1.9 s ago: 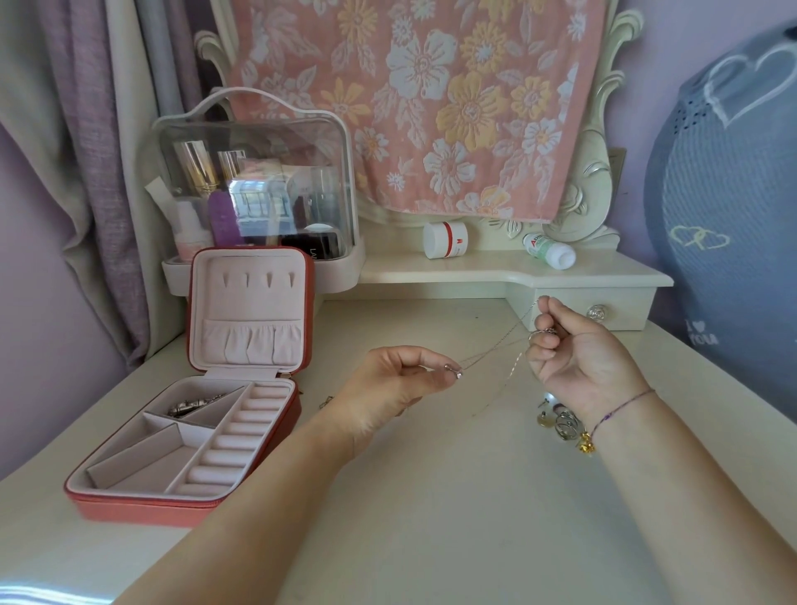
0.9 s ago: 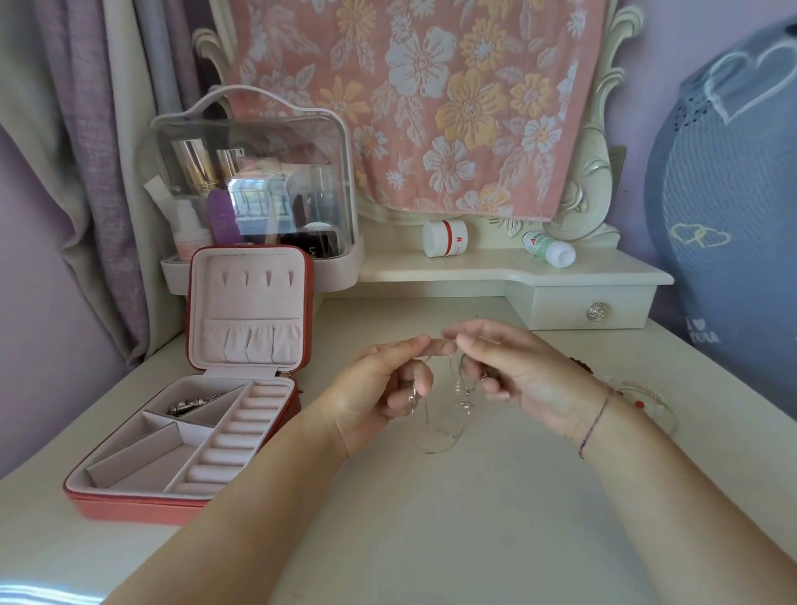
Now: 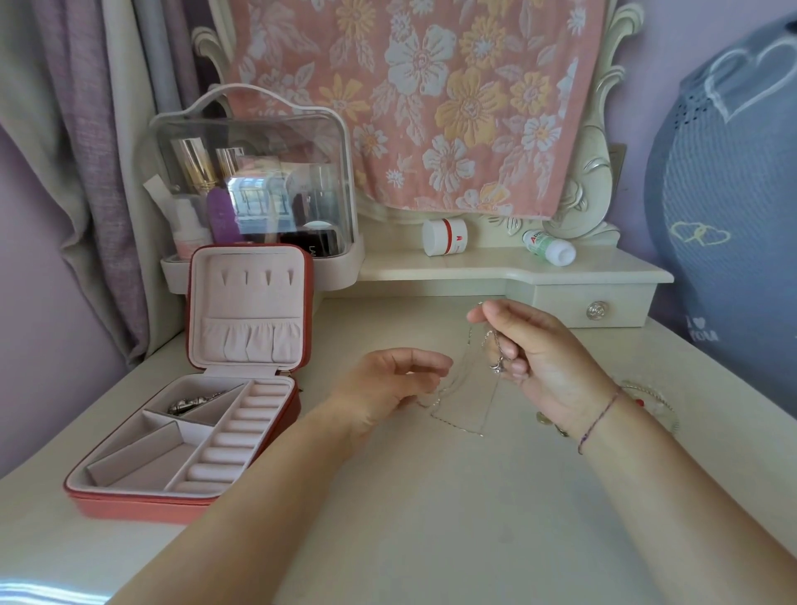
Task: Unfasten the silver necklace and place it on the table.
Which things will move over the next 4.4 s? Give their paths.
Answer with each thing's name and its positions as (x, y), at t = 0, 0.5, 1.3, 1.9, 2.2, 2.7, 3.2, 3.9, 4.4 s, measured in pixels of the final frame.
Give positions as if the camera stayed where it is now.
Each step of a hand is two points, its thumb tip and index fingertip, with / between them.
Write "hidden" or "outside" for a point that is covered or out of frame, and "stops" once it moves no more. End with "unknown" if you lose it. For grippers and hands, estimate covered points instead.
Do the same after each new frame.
silver chain necklace: (463, 387) (466, 395) (460, 400) (457, 394) (455, 372) (446, 378) (451, 373) (442, 415) (442, 420)
left hand: (441, 379)/(453, 366) (458, 355)/(464, 350) (449, 346)/(446, 362) (436, 340)/(444, 362) (420, 342)/(427, 349) (381, 317)/(380, 326) (398, 330)/(402, 338) (393, 354)/(395, 368) (406, 377)/(404, 387)
right hand: (486, 304)/(468, 320) (473, 315)/(454, 334) (441, 354)/(443, 357) (454, 340)/(459, 348) (468, 335)/(469, 343) (517, 295)/(519, 303) (571, 263)/(567, 271) (546, 282)/(554, 307) (468, 385)/(469, 391)

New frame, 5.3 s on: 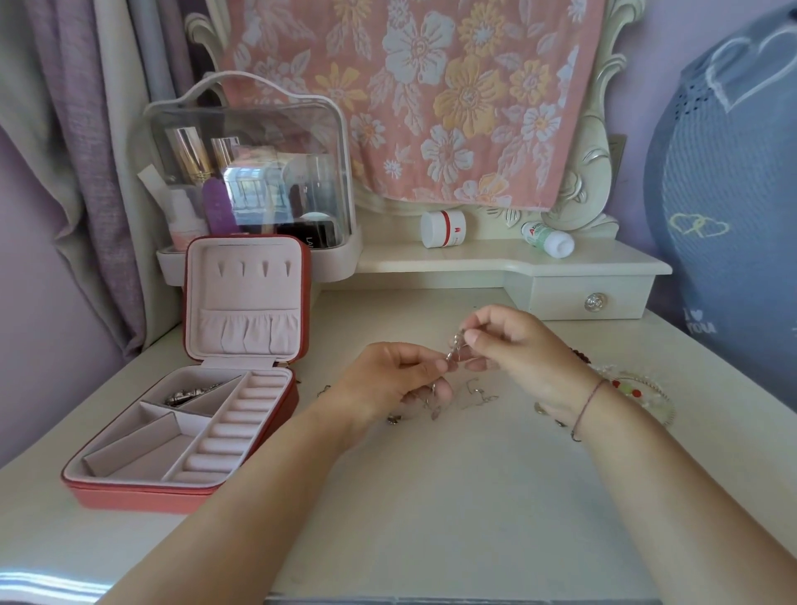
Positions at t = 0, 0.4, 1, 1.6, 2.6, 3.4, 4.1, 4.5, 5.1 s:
silver chain necklace: (451, 374) (440, 385) (443, 387) (442, 388) (420, 390) (418, 390) (431, 389) (438, 383) (452, 367)
left hand: (448, 360)/(454, 373) (427, 345)/(438, 354) (430, 330)/(427, 357) (450, 353)/(444, 353) (394, 297)/(399, 319) (395, 292)/(425, 284) (395, 288)/(439, 296) (396, 310)/(400, 324) (388, 302)/(403, 311)
right hand: (464, 335)/(459, 337) (464, 330)/(459, 326) (461, 326)/(455, 319) (448, 336)/(450, 328) (497, 305)/(491, 307) (464, 353)/(456, 358) (440, 343)/(436, 347) (519, 289)/(521, 294) (557, 264)/(546, 260)

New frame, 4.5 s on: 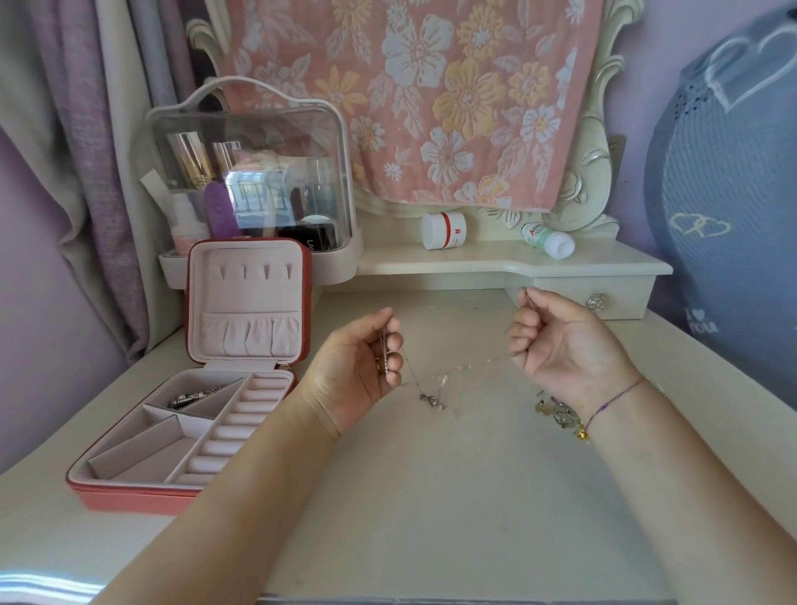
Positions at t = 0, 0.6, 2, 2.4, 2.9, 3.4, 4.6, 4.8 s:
silver chain necklace: (438, 384) (453, 368) (501, 344) (457, 381) (442, 398) (431, 396) stops
left hand: (397, 312)/(400, 326) (388, 304)/(404, 313) (466, 410)/(470, 406) (453, 358)/(459, 367) (422, 337)/(431, 342) (430, 345)/(430, 349) (438, 345)/(444, 353) (434, 344)/(438, 349)
right hand: (518, 290)/(520, 295) (556, 266)/(546, 262) (567, 251)/(541, 236) (482, 313)/(463, 313) (460, 400)/(463, 399) (452, 406)/(457, 403) (456, 396)/(445, 386) (447, 396)/(437, 393)

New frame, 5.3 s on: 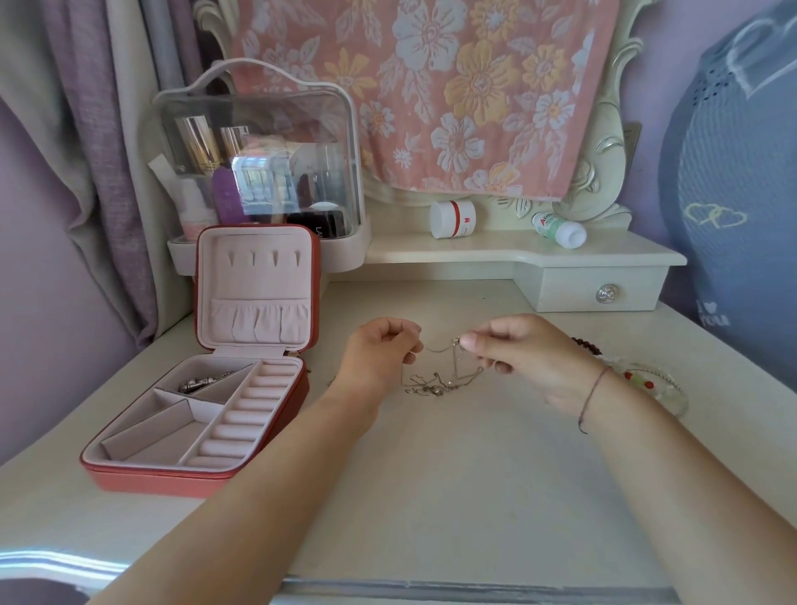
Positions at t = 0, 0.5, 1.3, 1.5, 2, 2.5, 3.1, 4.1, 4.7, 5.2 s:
left hand: (416, 328)/(423, 328) (457, 329)/(460, 337) (452, 327)/(458, 334) (437, 318)/(447, 325) (414, 308)/(424, 315) (452, 331)/(456, 327) (466, 336)/(468, 344) (437, 314)/(442, 337) (431, 304)/(408, 354) (464, 338)/(453, 310)
right hand: (459, 339)/(459, 347) (463, 325)/(460, 332) (483, 299)/(487, 315) (477, 304)/(489, 320) (463, 340)/(457, 336) (474, 316)/(465, 323) (463, 316)/(460, 331) (445, 339)/(443, 336) (473, 305)/(472, 319) (465, 310)/(464, 331)

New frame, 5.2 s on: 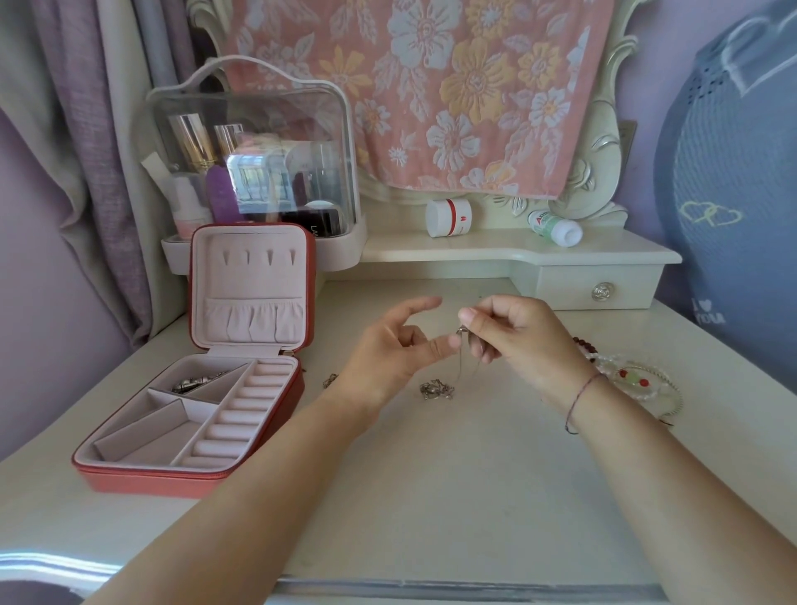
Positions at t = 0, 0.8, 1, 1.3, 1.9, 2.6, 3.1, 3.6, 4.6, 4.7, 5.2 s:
silver chain necklace: (445, 377) (443, 378) (441, 377) (438, 375) (451, 370) (469, 336) (465, 368) (454, 376) (467, 373) (469, 376) (469, 381)
left hand: (460, 337)/(449, 309) (453, 338)/(452, 347) (442, 328)/(450, 340) (435, 320)/(444, 340) (427, 302)/(416, 341) (435, 310)/(421, 339) (458, 353)/(467, 366) (439, 332)/(456, 340) (444, 335)/(437, 367) (455, 337)/(456, 368) (470, 347)/(471, 347)
right hand: (461, 309)/(460, 330) (458, 318)/(459, 335) (459, 326)/(456, 331) (451, 323)/(447, 328) (484, 287)/(486, 309) (566, 244)/(526, 216) (504, 284)/(478, 275) (451, 347)/(447, 352) (477, 284)/(503, 331) (473, 284)/(501, 330) (460, 297)/(489, 336)

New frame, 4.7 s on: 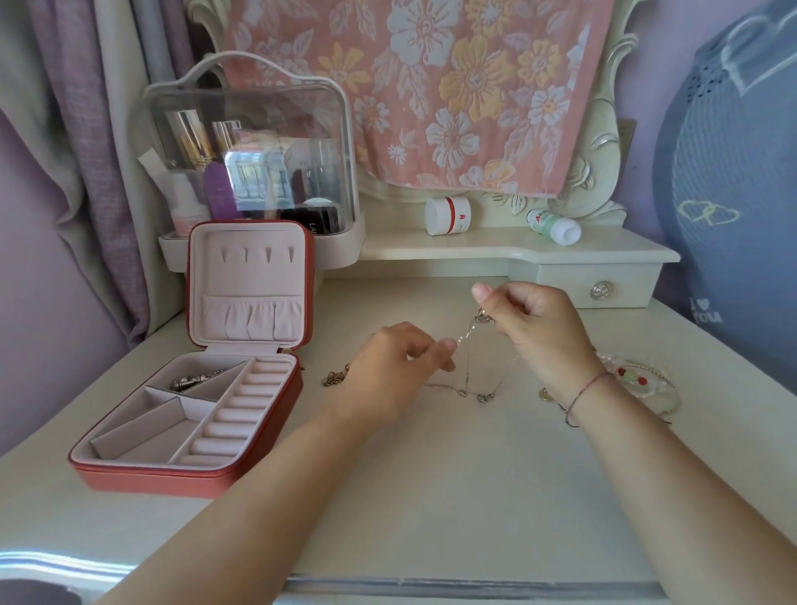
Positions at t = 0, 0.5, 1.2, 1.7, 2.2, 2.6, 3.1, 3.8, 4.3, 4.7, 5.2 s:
silver chain necklace: (468, 374) (468, 380) (453, 373) (455, 368) (457, 374) (461, 378) (456, 379) stops
left hand: (454, 335)/(455, 366) (469, 345)/(470, 345) (445, 326)/(448, 339) (415, 311)/(425, 320) (433, 339)/(442, 327) (429, 338)/(451, 330) (431, 324)/(450, 322) (428, 321)/(445, 317) (433, 315)/(434, 334) (441, 318)/(440, 335) (446, 321)/(444, 337)
right hand: (472, 282)/(500, 328) (459, 295)/(488, 334) (460, 299)/(467, 321) (506, 265)/(498, 292) (522, 260)/(517, 284) (505, 286)/(503, 298) (438, 352)/(436, 343) (438, 335)/(443, 335) (447, 335)/(452, 337) (439, 335)/(439, 331) (437, 337)/(440, 337)

